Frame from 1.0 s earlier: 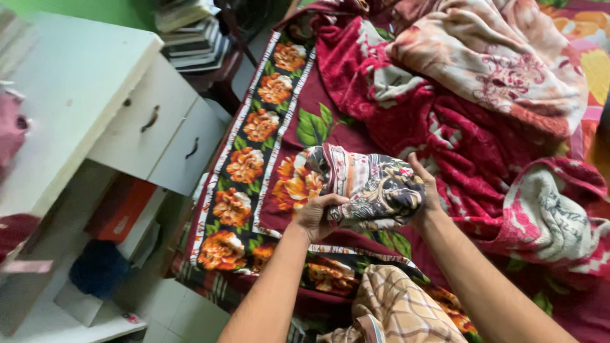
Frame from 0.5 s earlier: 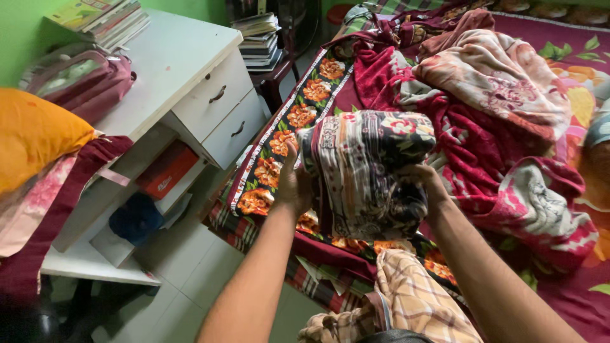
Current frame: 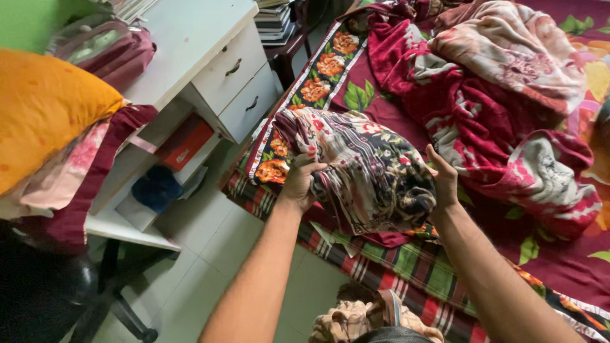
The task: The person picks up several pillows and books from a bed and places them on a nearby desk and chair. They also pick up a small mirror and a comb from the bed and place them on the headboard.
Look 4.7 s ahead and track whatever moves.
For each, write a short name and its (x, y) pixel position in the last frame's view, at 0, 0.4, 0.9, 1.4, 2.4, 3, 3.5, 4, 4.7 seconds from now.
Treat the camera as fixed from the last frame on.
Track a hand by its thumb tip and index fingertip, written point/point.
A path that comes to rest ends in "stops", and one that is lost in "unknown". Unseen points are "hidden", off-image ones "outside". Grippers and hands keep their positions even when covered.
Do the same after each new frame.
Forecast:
folded patterned cloth: (360, 170) (249, 205) (54, 265) outside outside hidden hidden hidden hidden
left hand: (323, 162)/(323, 148) (226, 195)/(223, 183) (55, 278)/(52, 258) outside (62, 222)/(82, 220) (268, 179)/(281, 183) (384, 189)/(394, 197) (421, 166)/(428, 175) (467, 149)/(470, 155)
right hand: (427, 147)/(393, 154) (312, 189)/(305, 183) (151, 223)/(150, 214) (41, 243)/(38, 238) (108, 205)/(116, 203) (329, 201)/(328, 196) (442, 239)/(439, 233) (473, 222)/(474, 217) (535, 185)/(531, 182)

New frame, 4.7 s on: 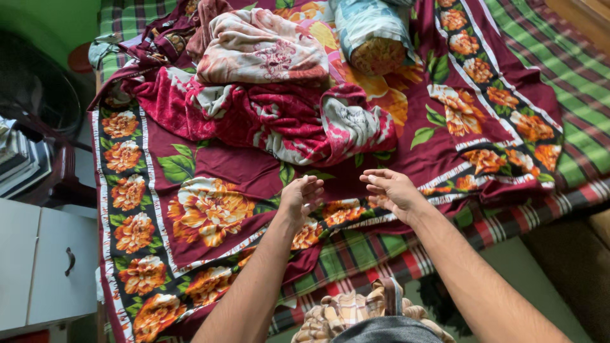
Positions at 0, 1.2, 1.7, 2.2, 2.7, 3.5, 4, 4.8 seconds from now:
red and white fleece blanket: (272, 116) (272, 116) (272, 116) (272, 116) (253, 125) (170, 151) stops
pink and yellow patterned pillow: (329, 50) (329, 50) (329, 50) (329, 50) (329, 50) (329, 50) (311, 87) (311, 57)
left hand: (307, 178)/(313, 179) (341, 116)/(345, 118) (313, 109)/(311, 112) (312, 121)/(312, 101) (286, 120)/(282, 122) (278, 101)/(274, 112) (266, 104)/(269, 110) (261, 77)/(266, 76)
right hand: (372, 177)/(367, 173) (399, 115)/(394, 115) (352, 91)/(348, 91) (337, 93)/(335, 94) (340, 93)/(341, 92) (341, 95)/(339, 97) (340, 95)/(340, 97) (376, 76)/(373, 70)

